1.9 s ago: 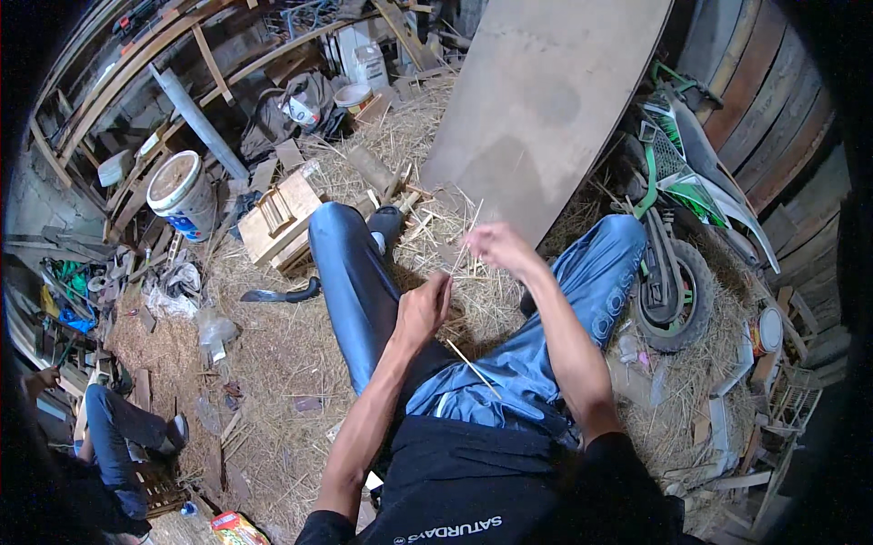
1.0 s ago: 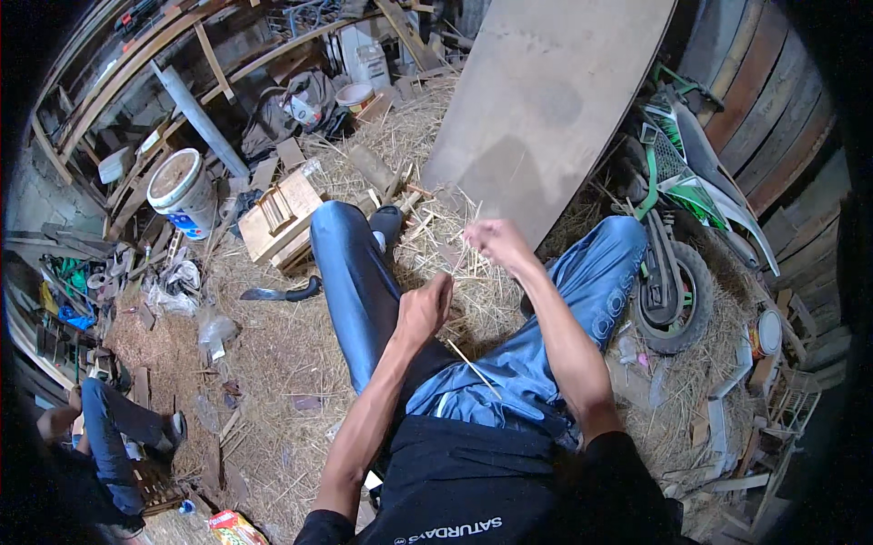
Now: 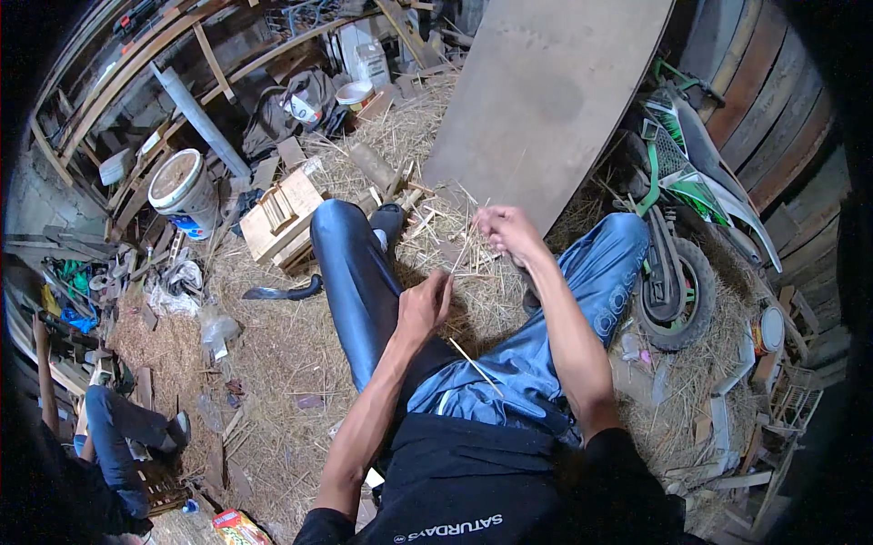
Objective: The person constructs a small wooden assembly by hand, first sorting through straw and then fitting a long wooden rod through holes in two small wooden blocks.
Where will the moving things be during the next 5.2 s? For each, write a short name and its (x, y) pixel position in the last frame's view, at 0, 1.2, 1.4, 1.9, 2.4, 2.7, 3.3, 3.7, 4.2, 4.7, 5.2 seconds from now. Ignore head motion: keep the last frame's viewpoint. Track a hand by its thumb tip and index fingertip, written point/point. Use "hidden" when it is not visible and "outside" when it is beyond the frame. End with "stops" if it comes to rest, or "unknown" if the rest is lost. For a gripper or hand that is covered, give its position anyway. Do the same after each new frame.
small black-handled knife: (496, 244) (487, 253) (502, 242) (521, 239) (522, 246) (512, 240) (541, 232) (512, 237) stops
right hand: (475, 220)/(471, 231) (473, 224)/(470, 235) (478, 221)/(476, 233) (502, 198)/(493, 204) (509, 193)/(502, 200) (490, 205)/(482, 216) (523, 181)/(515, 184) (488, 206)/(480, 214) (475, 217)/(471, 231) (476, 220)/(472, 233) (496, 204)/(486, 212)

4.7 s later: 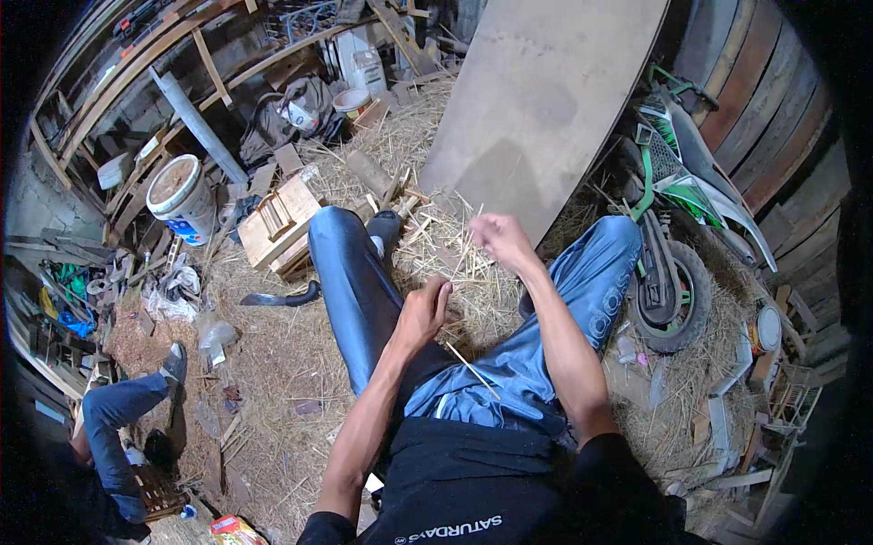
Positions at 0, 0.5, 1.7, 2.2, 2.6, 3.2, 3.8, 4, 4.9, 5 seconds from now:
thin bamboo rod: (460, 252) (461, 250) (458, 254) (462, 255) (468, 255) (458, 251) (445, 230) (437, 229) (425, 220) (429, 227)
small black-handled knife: (513, 244) (515, 245) hidden (497, 245) (514, 238) (508, 245) (499, 250) (488, 253) hidden hidden
left hand: (449, 286)/(446, 285) (447, 283)/(447, 282) (450, 284)/(447, 281) (450, 287)/(449, 283) (451, 286)/(449, 284) (447, 281)/(443, 279) (443, 265)/(441, 265) (437, 237)/(435, 237) (364, 214)/(367, 210) (369, 204)/(372, 200)
right hand: (474, 225)/(470, 238) (493, 210)/(484, 218) (472, 224)/(467, 233) (479, 218)/(475, 230) (495, 201)/(487, 213) (501, 203)/(495, 205) (493, 212)/(486, 203) (466, 231)/(463, 228) (475, 225)/(476, 220) (465, 236)/(465, 231)

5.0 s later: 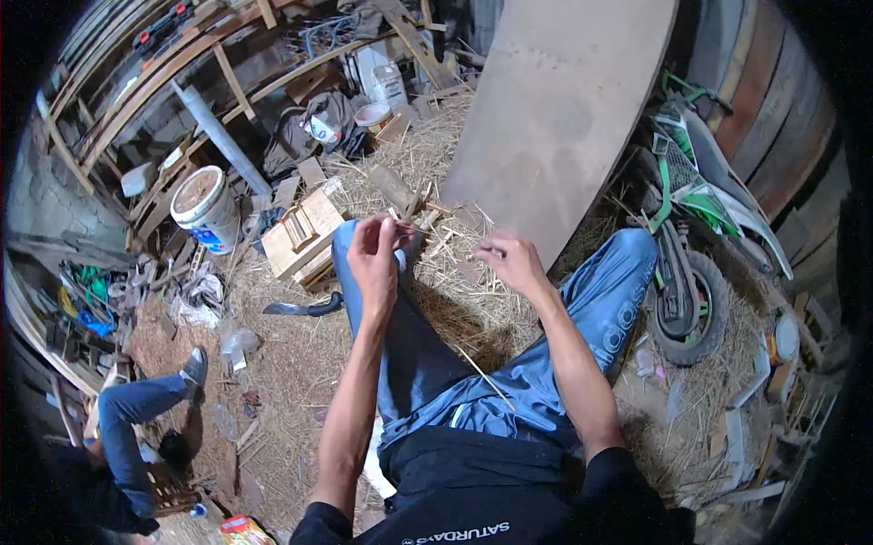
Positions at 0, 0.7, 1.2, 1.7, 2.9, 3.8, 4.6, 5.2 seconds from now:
thin bamboo rod: (447, 243) (422, 194) (369, 221) (388, 219) (539, 108) (516, 98) (540, 92) (541, 84)
small black-handled knife: hidden (475, 213) (384, 223) hidden (545, 145) (517, 150) (527, 128) (525, 127)
small wooden block-and-dowel frame: (299, 229) (299, 229) (299, 229) (309, 216) (475, 132) (471, 139) (465, 133) (468, 131)
left hand: (389, 220)/(392, 216) (366, 143)/(369, 146) (322, 235)/(316, 228) (323, 224)/(317, 223) (478, 127)/(469, 123) (461, 126)/(456, 117) (469, 145)/(460, 130) (474, 143)/(462, 129)
right hand: (483, 251)/(483, 245) (439, 195)/(442, 192) (364, 223)/(366, 224) (376, 207)/(372, 206) (536, 101)/(534, 108) (506, 105)/(507, 111) (518, 99)/(522, 103) (507, 109)/(511, 107)

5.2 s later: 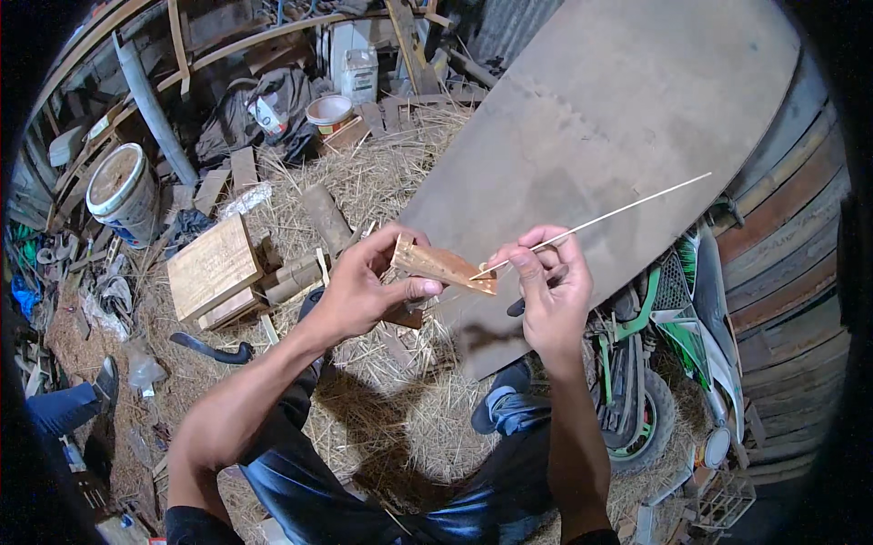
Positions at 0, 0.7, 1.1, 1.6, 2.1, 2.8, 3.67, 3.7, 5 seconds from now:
thin bamboo rod: (589, 223) (604, 252) (593, 255) (590, 257) (583, 241) (588, 234) (549, 211) (548, 208) (438, 245)
small black-handled knife: (535, 293) (538, 289) (521, 299) (516, 305) (521, 301) (518, 303) (483, 281) (484, 281) (461, 278)
small wooden block-and-dowel frame: (435, 272) (430, 268) (430, 269) (416, 277) (422, 289) (423, 293) (410, 285) (410, 285) (391, 278)
left hand: (441, 291)/(427, 249) (434, 287)/(419, 250) (440, 293)/(419, 256) (443, 299)/(425, 254) (448, 304)/(433, 266) (449, 306)/(437, 272) (443, 294)/(424, 268) (443, 294)/(423, 268) (373, 240)/(354, 243)
right hand: (516, 248)/(523, 241) (495, 269)/(498, 265) (491, 262)/(490, 258) (488, 270)/(485, 264) (477, 277)/(478, 272) (474, 279)/(479, 274) (454, 268)/(457, 273) (454, 269)/(458, 275) (452, 281)/(463, 284)

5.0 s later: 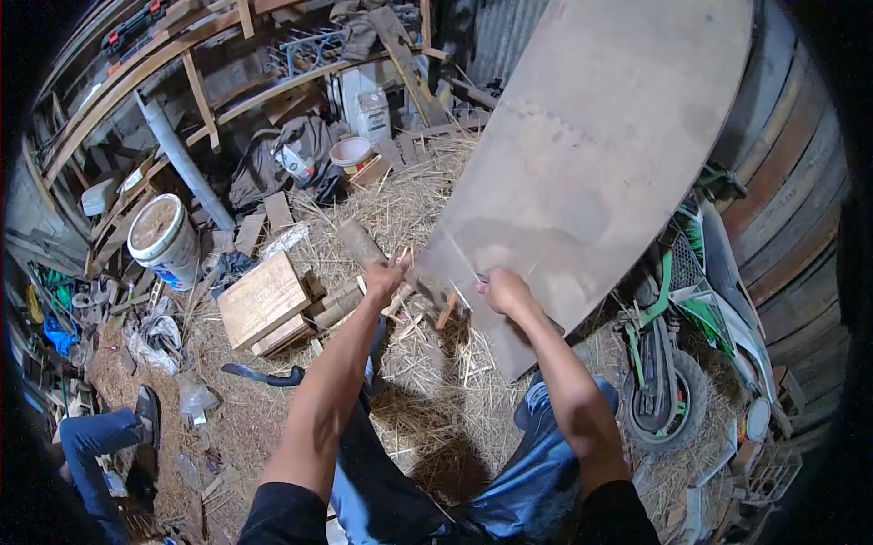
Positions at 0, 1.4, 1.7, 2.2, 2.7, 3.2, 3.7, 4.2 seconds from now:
thin bamboo rod: (464, 256) (496, 296) (497, 293) (489, 296) (489, 380) (494, 435) (450, 423) (451, 436)
small black-handled knife: (487, 282) (532, 300) (542, 329) (517, 322) (522, 398) (521, 456) (485, 443) (492, 435)
small wooden block-and-dowel frame: (427, 290) hidden hidden hidden (412, 332) stops
left hand: (408, 259)/(391, 265) (464, 302)/(459, 307) (481, 301)/(476, 307) (481, 307)/(477, 308) (484, 394)/(478, 384) (483, 449)/(482, 443) (444, 437)/(444, 429) (446, 442)/(443, 430)
right hand: (479, 285)/(489, 287) (522, 298)/(524, 290) (543, 304)/(537, 292) (513, 303)/(506, 295) (512, 376)/(503, 369) (509, 439)/(501, 432) (465, 421)/(461, 416) (465, 424)/(461, 421)

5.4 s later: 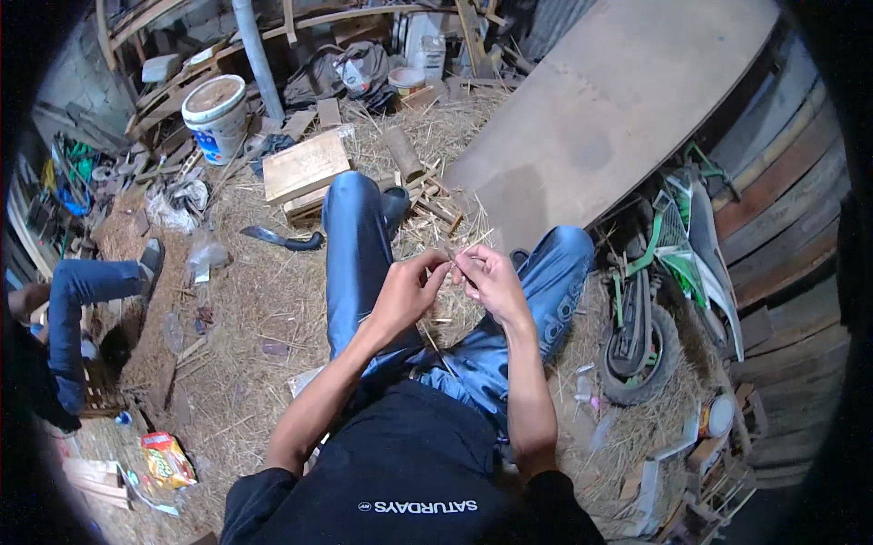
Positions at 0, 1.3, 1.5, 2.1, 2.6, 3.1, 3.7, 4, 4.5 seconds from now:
thin bamboo rod: (447, 264) (428, 231) (427, 240) (440, 234) (450, 235) (448, 236) (437, 229) (417, 240) (421, 242)
small black-handled knife: (473, 272) (460, 238) (464, 236) (478, 231) (480, 236) (482, 241) (485, 241) (526, 242) (461, 257)
left hand: (447, 267)/(445, 261) (425, 236)/(422, 232) (427, 245)/(423, 239) (450, 233)/(447, 227) (456, 237)/(451, 235) (455, 236)/(449, 236) (442, 235)/(440, 229) (421, 246)/(418, 239) (422, 258)/(425, 241)
right hand: (461, 256)/(454, 258) (445, 216)/(438, 219) (484, 200)/(479, 204) (469, 210)/(466, 216) (470, 219)/(465, 228) (475, 215)/(468, 220) (471, 208)/(464, 212) (509, 196)/(502, 194) (452, 228)/(445, 229)

